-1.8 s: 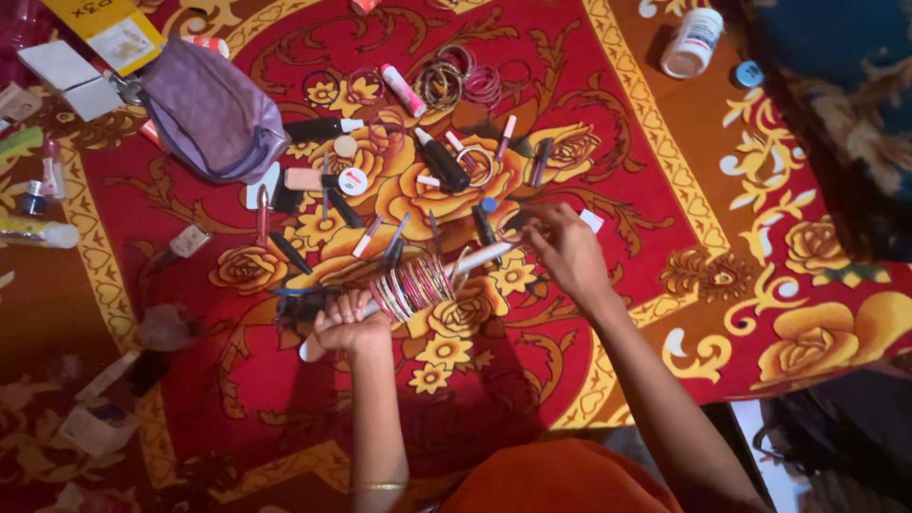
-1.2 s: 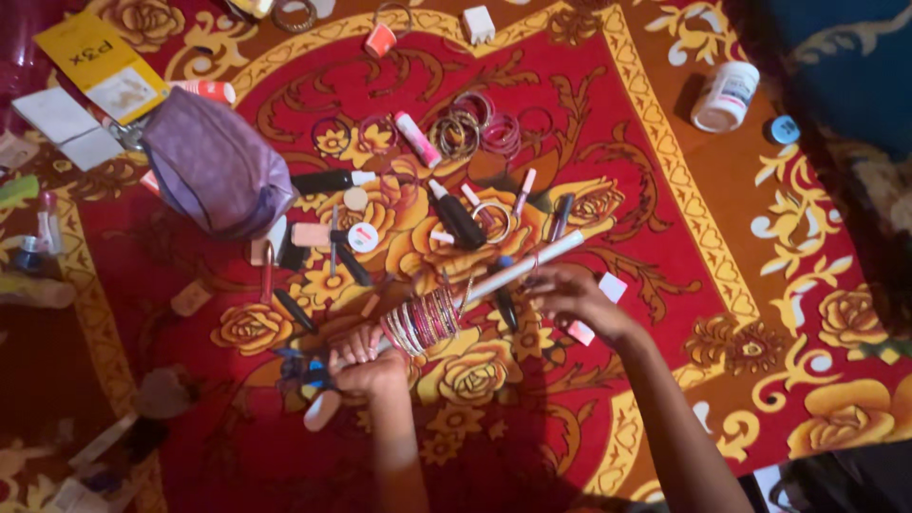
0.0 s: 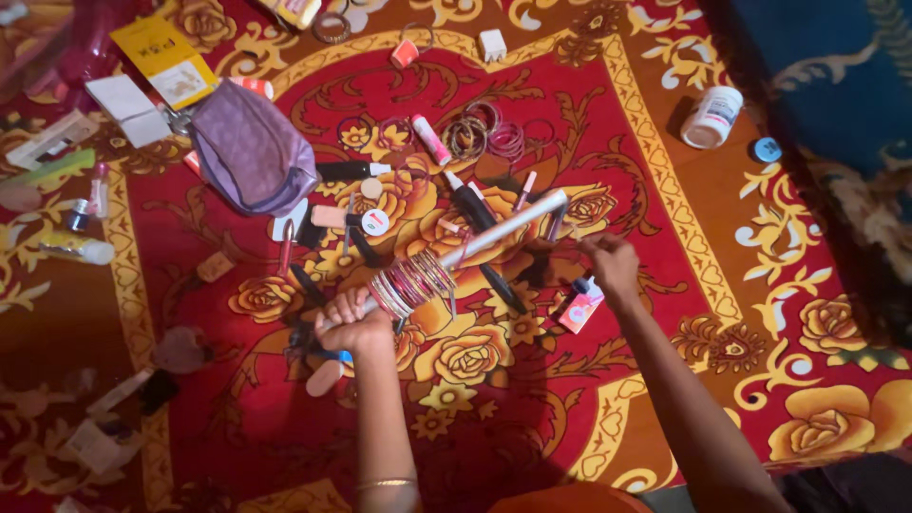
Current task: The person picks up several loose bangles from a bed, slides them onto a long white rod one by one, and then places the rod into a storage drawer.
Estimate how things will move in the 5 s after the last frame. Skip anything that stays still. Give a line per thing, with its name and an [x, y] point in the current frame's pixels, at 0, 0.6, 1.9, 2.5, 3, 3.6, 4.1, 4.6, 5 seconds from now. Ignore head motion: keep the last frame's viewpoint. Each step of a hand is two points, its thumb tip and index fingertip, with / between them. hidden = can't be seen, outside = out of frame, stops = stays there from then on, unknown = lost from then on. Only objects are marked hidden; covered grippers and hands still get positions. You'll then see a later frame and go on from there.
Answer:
long white rod with stacked bangles: [442, 265] [456, 264] [347, 219] [346, 222] [343, 221] [375, 267] [453, 279] [470, 305] [543, 308]
pale peach bangle: [567, 251] [458, 272] hidden hidden hidden hidden hidden hidden hidden
few magenta bangles: [393, 135] [393, 135] [377, 127] [352, 106] [406, 184] [552, 212] [478, 337] [505, 310] [585, 337]
left hand: [315, 311]/[335, 324] [325, 309]/[342, 325] [223, 310]/[246, 314] [231, 313]/[236, 314] [223, 308]/[243, 317] [212, 311]/[232, 330] [294, 317]/[311, 339] [304, 320]/[320, 343] [388, 332]/[399, 324]
right hand: [581, 248]/[582, 250] [496, 297]/[489, 280] [400, 157]/[399, 149] [364, 143]/[364, 136] [412, 209]/[413, 192] [545, 205]/[532, 207] [487, 326]/[467, 322] [596, 273]/[572, 271] [643, 254]/[634, 268]

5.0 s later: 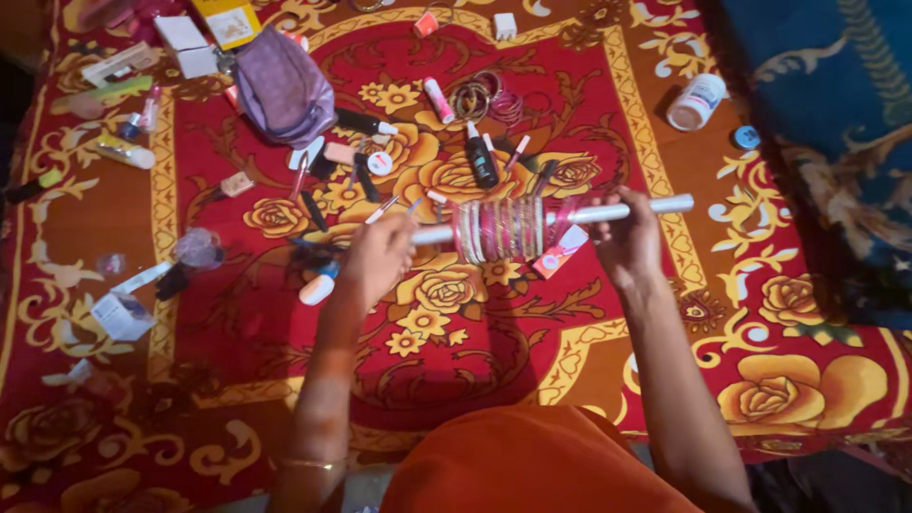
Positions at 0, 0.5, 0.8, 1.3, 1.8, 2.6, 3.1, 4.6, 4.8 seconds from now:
long white rod with stacked bangles: [536, 221] [531, 213] [445, 165] [371, 134] [398, 129] [390, 136] [393, 140] [412, 120] [412, 130]
few magenta bangles: [564, 218] [540, 208] [442, 160] [374, 137] [403, 128] [391, 143] [394, 149] [413, 127] [411, 138]
bunch of gold and silver bangles: [473, 95] [473, 95] [473, 95] [485, 111] [507, 120] [484, 90] [482, 91] [484, 94] [483, 110]
left hand: [406, 215]/[415, 222] [474, 281]/[473, 275] [430, 249]/[431, 243] [390, 218]/[388, 220] [411, 204]/[409, 210] [405, 213]/[404, 219] [407, 216]/[408, 215] [415, 194]/[417, 191] [414, 205]/[413, 203]
right hand: [625, 187]/[616, 201] [582, 178]/[569, 177] [531, 172]/[527, 165] [493, 162]/[489, 158] [511, 154]/[509, 168] [463, 142]/[493, 113] [473, 140]/[477, 122] [476, 141]/[489, 128] [480, 150]/[484, 139]

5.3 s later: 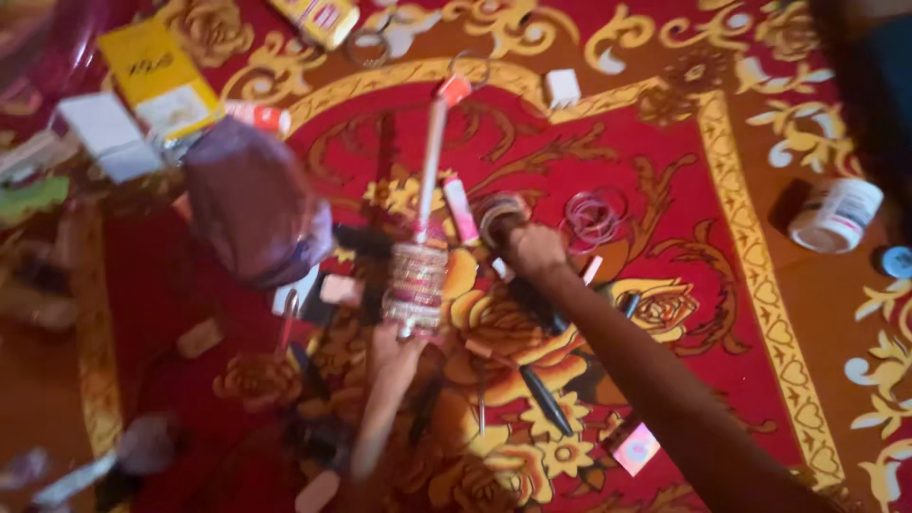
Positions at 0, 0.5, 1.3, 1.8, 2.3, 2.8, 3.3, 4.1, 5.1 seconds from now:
long white rod with stacked bangles: [423, 225] [456, 266] [487, 461] [528, 469] outside [607, 512] [538, 352] [471, 247] [479, 256]
few magenta bangles: [422, 234] [448, 271] [495, 466] [510, 472] outside outside [534, 353] [466, 251] [477, 259]
bunch of gold and silver bangles: [503, 221] [583, 247] [635, 454] [576, 507] outside outside [579, 349] [495, 234] [503, 239]
bunch of thin pink bangles: [593, 219] [593, 219] [593, 219] [593, 219] [593, 219] [593, 219] [593, 219] [595, 201] [618, 211]
left hand: [429, 332]/[431, 327] [394, 371]/[388, 352] outside/[363, 496] outside outside [390, 473]/[391, 450] [366, 325]/[387, 340] [345, 297]/[355, 314] [350, 300]/[363, 319]
right hand: [506, 247]/[517, 244] [604, 245]/[591, 247] [633, 494]/[617, 488] outside/[647, 504] outside/[633, 477] [767, 504]/[736, 500] [736, 369]/[682, 310] [562, 223]/[588, 199] [602, 218]/[604, 216]

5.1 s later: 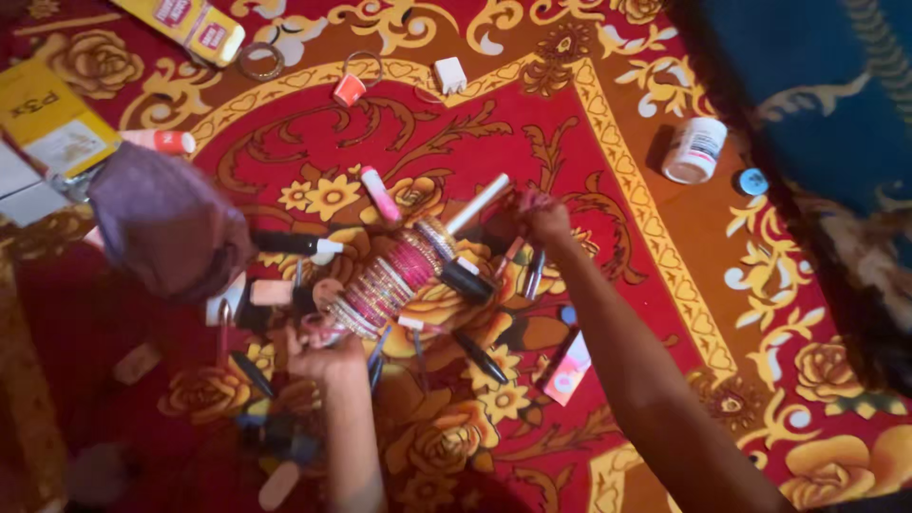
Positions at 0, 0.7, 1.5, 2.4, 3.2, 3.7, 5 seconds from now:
long white rod with stacked bangles: [412, 262] [492, 399] outside outside outside outside outside
few magenta bangles: [410, 265] [496, 397] outside outside outside outside outside
bunch of gold and silver bangles: [432, 242] [540, 379] outside outside outside outside outside
bunch of thin pink bangles: [534, 202] [655, 421] outside outside outside outside outside
left hand: [289, 324]/[304, 341] [308, 447]/[331, 477] outside outside outside outside outside
right hand: [522, 211]/[525, 209] [654, 423]/[643, 430] outside outside outside outside outside

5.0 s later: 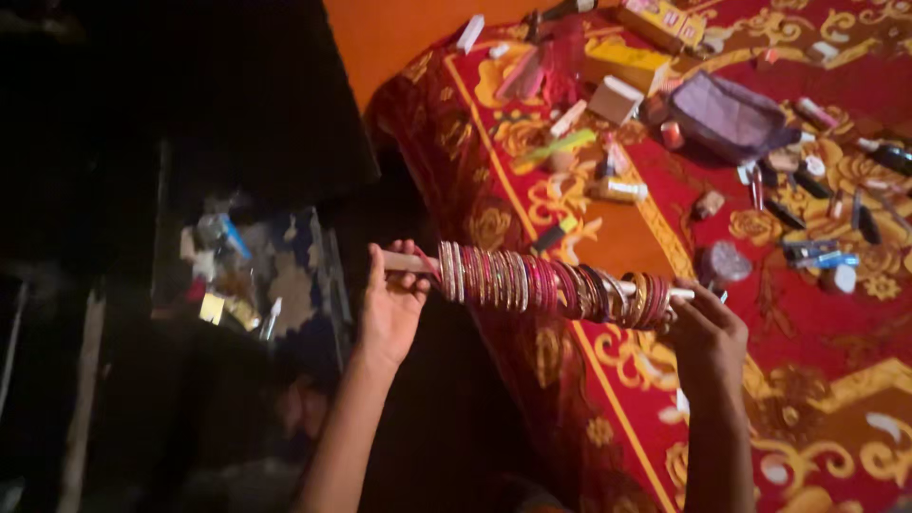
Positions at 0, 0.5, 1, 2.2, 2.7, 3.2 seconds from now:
long white rod with stacked bangles: [539, 282] [569, 164] [609, 120] [731, 93] [721, 95] [712, 92]
few magenta bangles: [542, 284] [569, 166] [606, 120] [727, 91] [718, 94] [711, 91]
bunch of gold and silver bangles: [606, 296] [612, 184] [642, 144] [753, 105] [743, 110] [744, 113]
bunch of thin pink bangles: [654, 302] [652, 198] [676, 160] [789, 119] [781, 125] [780, 132]
wide bronze bangle: [777, 68] [777, 68] [777, 68] [764, 144] [812, 168] [821, 151]
left hand: [376, 248]/[397, 243] [470, 68]/[471, 91] [541, 38]/[544, 40] [677, 14]/[660, 31] [658, 13]/[643, 27] outside/[630, 11]
right hand: [683, 300]/[677, 283] [673, 222]/[681, 212] [681, 183]/[697, 177] [743, 130]/[761, 121] [825, 151]/[812, 155] [817, 120]/[831, 122]

